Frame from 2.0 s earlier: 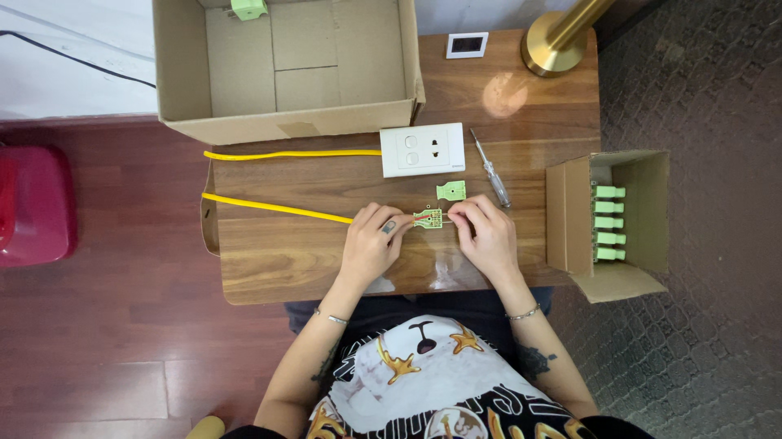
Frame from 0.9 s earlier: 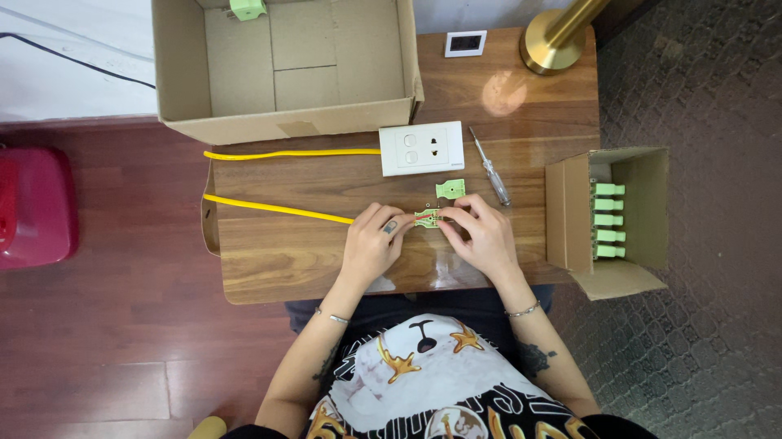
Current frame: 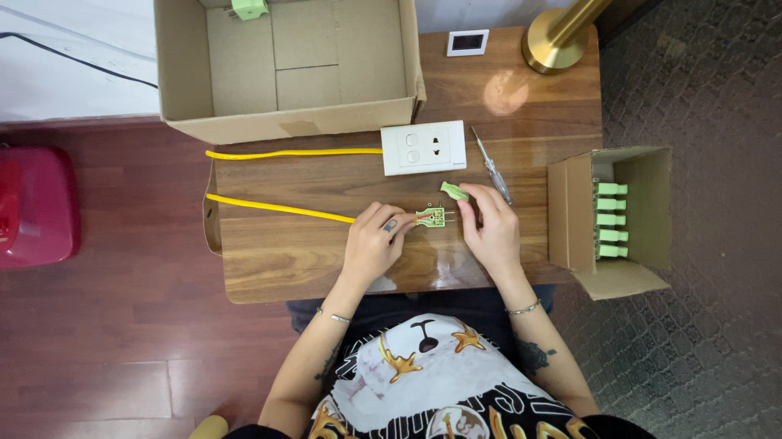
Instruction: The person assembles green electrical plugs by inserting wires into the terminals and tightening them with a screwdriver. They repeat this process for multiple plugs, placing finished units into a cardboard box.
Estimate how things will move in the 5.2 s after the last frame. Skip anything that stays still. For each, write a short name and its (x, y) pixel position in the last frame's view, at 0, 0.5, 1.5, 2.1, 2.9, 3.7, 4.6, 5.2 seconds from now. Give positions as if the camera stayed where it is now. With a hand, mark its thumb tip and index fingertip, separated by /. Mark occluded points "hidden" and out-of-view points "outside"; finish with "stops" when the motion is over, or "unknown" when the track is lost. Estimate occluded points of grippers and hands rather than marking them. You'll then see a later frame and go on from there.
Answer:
green plug cover: (455, 191) (456, 191) (442, 201) (431, 217) stops
left hand: (412, 219)/(415, 219) (413, 221)/(415, 221) (412, 219)/(412, 220) (410, 219)/(412, 219) (419, 222)/(419, 207) (427, 223)/(429, 225) (429, 223)/(427, 225) (429, 205)/(425, 210)
right hand: (460, 201)/(458, 187) (464, 199)/(465, 186) (442, 213)/(447, 191) (433, 227)/(434, 207) (434, 231)/(435, 214) (443, 226)/(440, 219) (436, 228)/(435, 211) (436, 228)/(436, 212)

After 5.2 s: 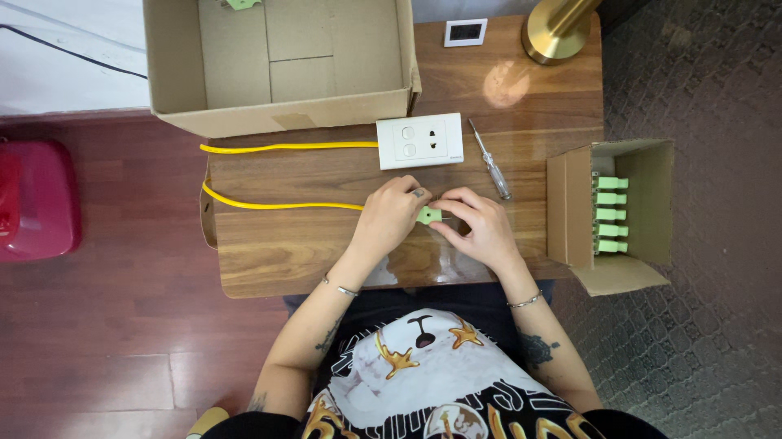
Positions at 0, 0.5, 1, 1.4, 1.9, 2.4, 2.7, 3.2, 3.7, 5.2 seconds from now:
green plug body: (430, 216) (431, 216) (436, 215) (434, 215) (432, 216) (431, 220) (428, 222) (421, 191) stops
left hand: (425, 200)/(421, 204) (419, 213)/(422, 206) (425, 219)/(429, 215) (424, 228)/(425, 222) (415, 229)/(421, 223) (415, 225)/(424, 222) (417, 228)/(422, 220) (419, 206)/(415, 193) stops
right hand: (432, 223)/(432, 207) (432, 223)/(430, 208) (433, 224)/(432, 208) (432, 223)/(431, 207) (432, 224)/(431, 208) (435, 231)/(433, 210) (437, 224)/(438, 204) (440, 205)/(439, 197) (443, 197)/(442, 197) (487, 179)/(496, 167)

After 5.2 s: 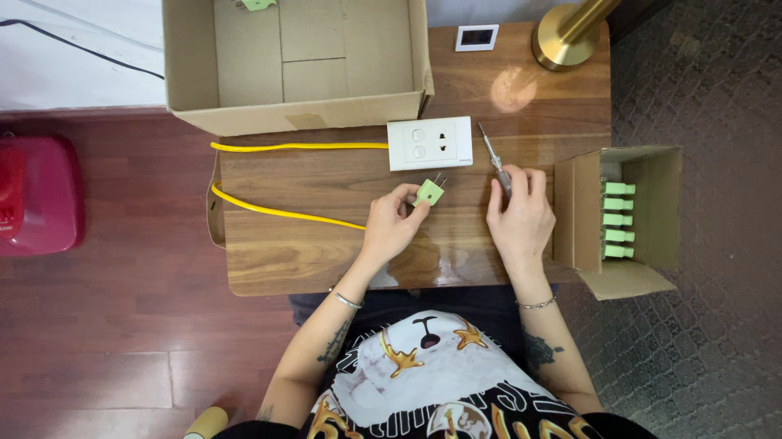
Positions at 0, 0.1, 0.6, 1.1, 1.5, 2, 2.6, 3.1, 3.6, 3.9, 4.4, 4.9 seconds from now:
clear-handled screwdriver: (497, 162) (497, 164) (505, 173) (469, 219) (465, 218) stops
right hand: (496, 184)/(504, 171) (497, 183)/(511, 171) (509, 185)/(518, 184) (477, 231)/(480, 226) (472, 229)/(473, 224) (470, 220)/(471, 210) (471, 219)/(473, 209) (468, 222)/(475, 199) (470, 224)/(472, 208) (472, 217)/(472, 201) (472, 224)/(472, 213) (465, 220)/(470, 209)

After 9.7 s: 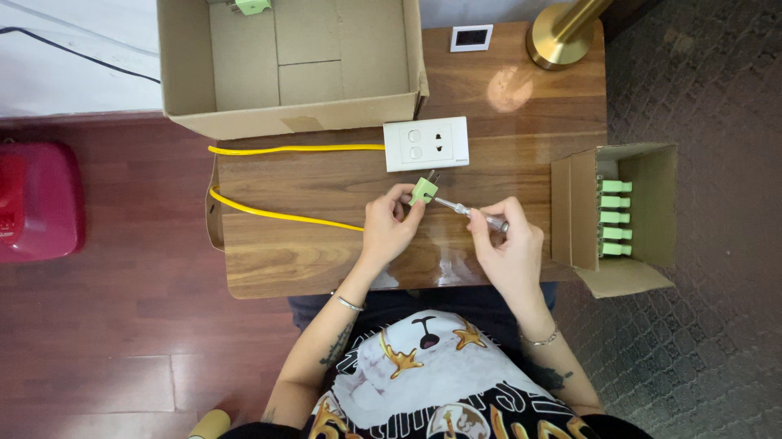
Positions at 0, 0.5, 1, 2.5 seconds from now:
green plug body: (424, 190) (424, 192) (424, 192) (462, 144)
yellow cable: (285, 216) (284, 217) (285, 217) (330, 175)
clear-handled screwdriver: (468, 212) (498, 177) (499, 161) (500, 161)
right hand: (471, 212)/(480, 217) (500, 191)/(512, 192) (496, 178)/(508, 183) (454, 149)/(458, 137)

